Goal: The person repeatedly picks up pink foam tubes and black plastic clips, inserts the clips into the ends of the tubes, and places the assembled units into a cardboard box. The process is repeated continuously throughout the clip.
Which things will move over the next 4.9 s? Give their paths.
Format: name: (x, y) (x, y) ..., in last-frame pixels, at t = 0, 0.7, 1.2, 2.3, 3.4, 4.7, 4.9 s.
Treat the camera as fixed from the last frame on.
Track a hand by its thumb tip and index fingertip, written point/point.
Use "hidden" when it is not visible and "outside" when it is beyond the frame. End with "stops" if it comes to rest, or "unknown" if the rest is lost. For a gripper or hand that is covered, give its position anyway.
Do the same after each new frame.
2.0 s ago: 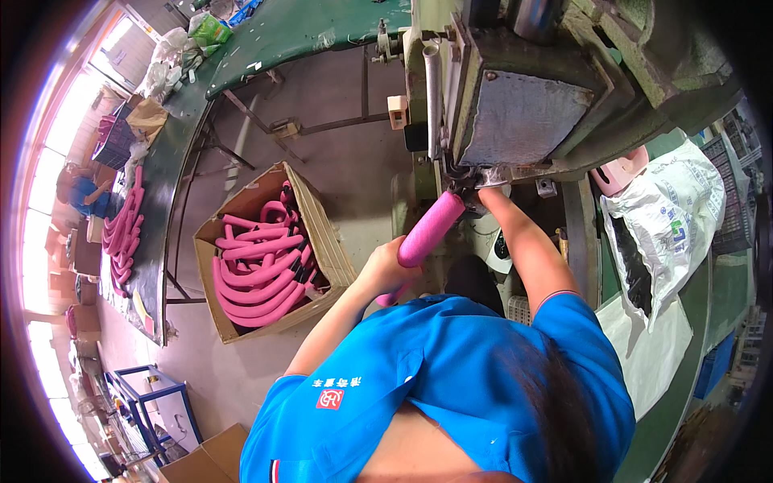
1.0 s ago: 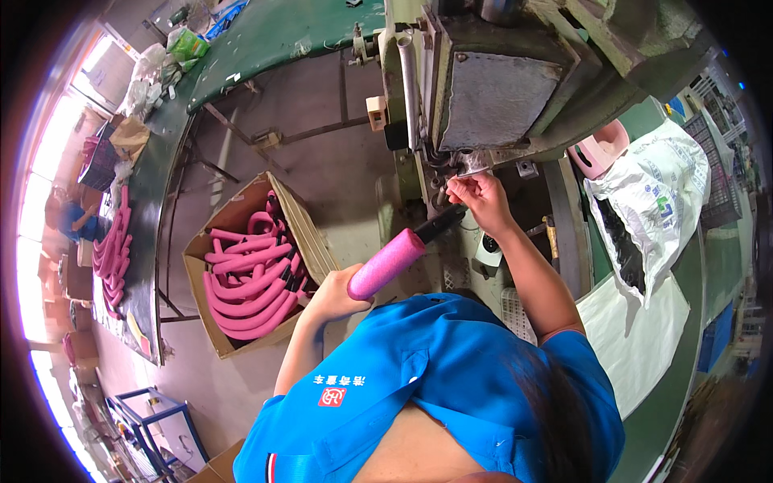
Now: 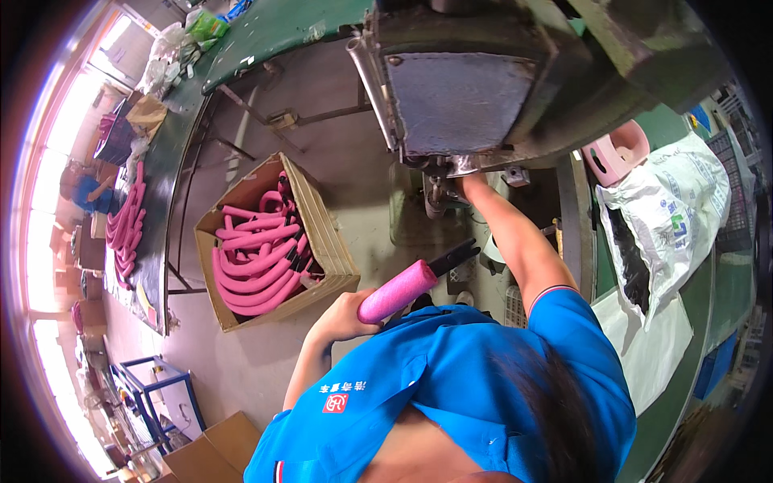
curved pink foam tube: (393, 295) (404, 294) (413, 300) (458, 322) (558, 271) (517, 311) (518, 313)
black plastic clip: (454, 257) (465, 263) (480, 270) hidden hidden hidden hidden
black plastic clip: hidden hidden hidden hidden hidden (617, 249) (598, 267)
left hand: (379, 325)/(383, 300) (390, 322)/(393, 300) (401, 325)/(407, 292) (439, 333)/(444, 311) (629, 244)/(637, 186) (527, 324)/(536, 314) (529, 327)/(541, 317)
right hand: (447, 162)/(453, 160) (455, 171)/(450, 175) (476, 184)/(466, 197) (501, 301)/(491, 312) (481, 333)/(490, 312) (632, 249)/(624, 248) (621, 269)/(609, 260)

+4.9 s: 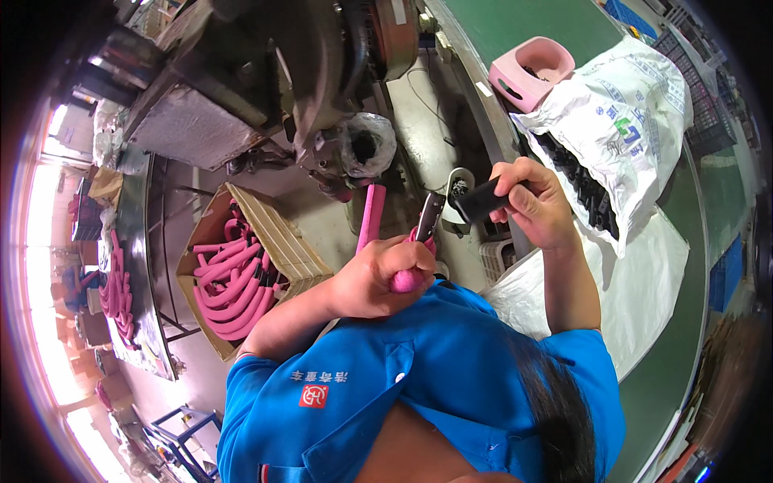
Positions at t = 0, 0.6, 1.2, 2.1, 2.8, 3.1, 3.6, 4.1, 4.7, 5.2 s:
curved pink foam tube: (400, 277) (391, 281) (380, 268) (317, 263) (313, 261) (311, 259) (289, 266) (305, 298) (313, 324) (322, 322)
black plastic clip: (483, 200) (455, 177) (406, 190) (334, 163) (355, 154) (358, 160) (319, 171) (324, 249) (318, 273) (330, 270)
left hand: (424, 289)/(426, 276) (415, 290)/(419, 278) (405, 274)/(398, 263) (342, 212)/(332, 203) (341, 218)/(338, 200) (340, 219)/(334, 203) (325, 237)/(322, 218) (320, 312)/(318, 293) (330, 336)/(325, 318) (339, 334)/(336, 316)
right hand: (514, 195)/(500, 189) (463, 152)/(476, 174) (395, 147)/(413, 175) (334, 138)/(343, 136) (375, 147)/(386, 150) (375, 138)/(386, 145) (379, 130)/(382, 129) (375, 173)/(376, 170) (362, 135)/(372, 132) (369, 136)/(366, 132)

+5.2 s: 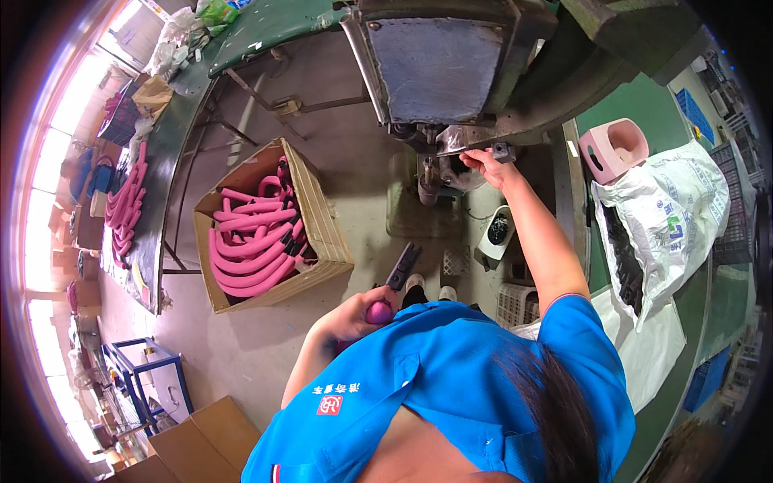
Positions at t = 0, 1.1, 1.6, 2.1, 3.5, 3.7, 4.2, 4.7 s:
curved pink foam tube: (377, 314) (375, 321) (380, 318) (382, 315) (426, 287) (443, 301) (400, 318) (239, 285)
black plastic clip: hidden hidden hidden hidden hidden (489, 270) (483, 290) hidden
black plastic clip: (403, 266) (398, 271) (403, 270) (407, 266) (446, 226) (496, 302) (381, 299) (281, 290)
left hand: (392, 332)/(393, 312) (393, 338)/(390, 320) (394, 336)/(394, 317) (396, 333)/(397, 314) (429, 300)/(431, 260) (443, 331)/(457, 304) (457, 338)/(462, 318) (286, 290)/(273, 276)
right hand: (467, 150)/(464, 146) (449, 144)/(457, 143) (459, 150)/(460, 152) (439, 147)/(443, 156) (478, 263)/(488, 228) (541, 275)/(502, 242) (438, 325)/(429, 306) (455, 296)/(451, 295)

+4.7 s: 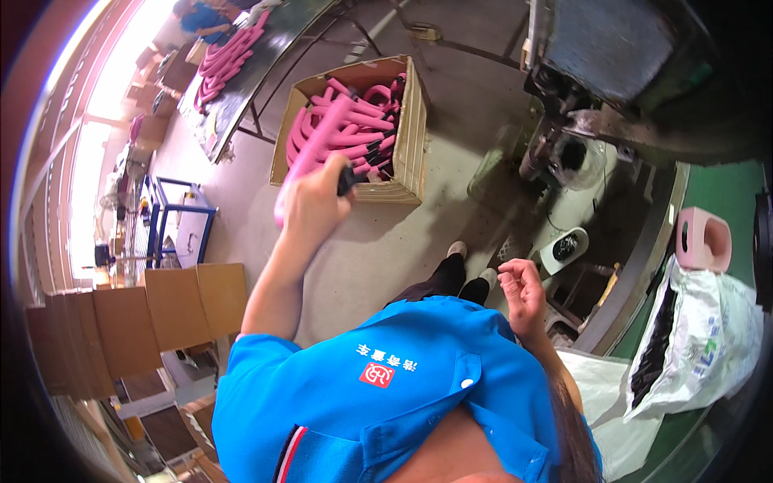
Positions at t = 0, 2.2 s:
left hand: (351, 182)/(346, 163) (186, 225)/(184, 220)
right hand: (505, 274)/(502, 272) (110, 157)/(102, 152)

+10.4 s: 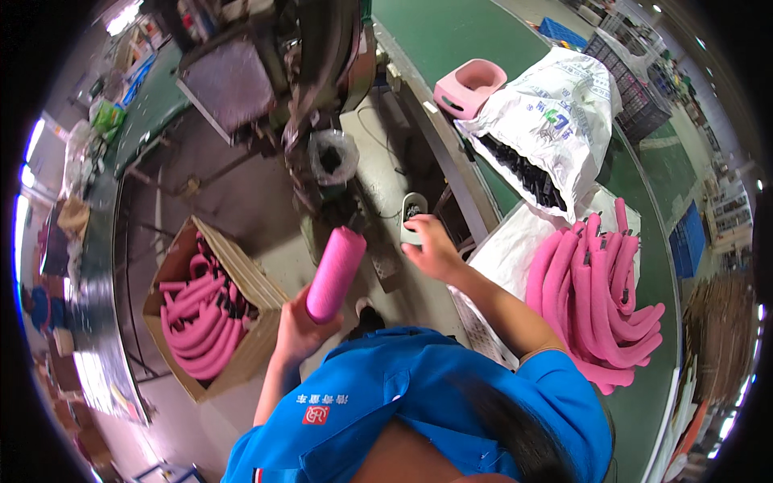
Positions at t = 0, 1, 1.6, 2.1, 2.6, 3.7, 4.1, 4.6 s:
curved pink foam tube: (333, 278) (364, 233) (369, 231) (367, 238) (338, 236) (313, 269) (287, 231) (276, 206)
black plastic clip: hidden hidden hidden hidden (426, 170) (345, 213) (321, 190) (297, 172)
left hand: (342, 319)/(331, 292) (376, 265)/(360, 245) (373, 262)/(361, 236) (363, 266)/(351, 238) (337, 263)/(325, 240) (314, 290)/(302, 272) (282, 255)/(274, 237) (276, 231)/(267, 212)
right hand: (408, 244)/(410, 224) (518, 149)/(525, 147) (508, 184)/(513, 169) (488, 185)/(502, 185) (437, 147)/(434, 158) (347, 190)/(349, 197) (323, 167)/(326, 176) (309, 152)/(307, 137)

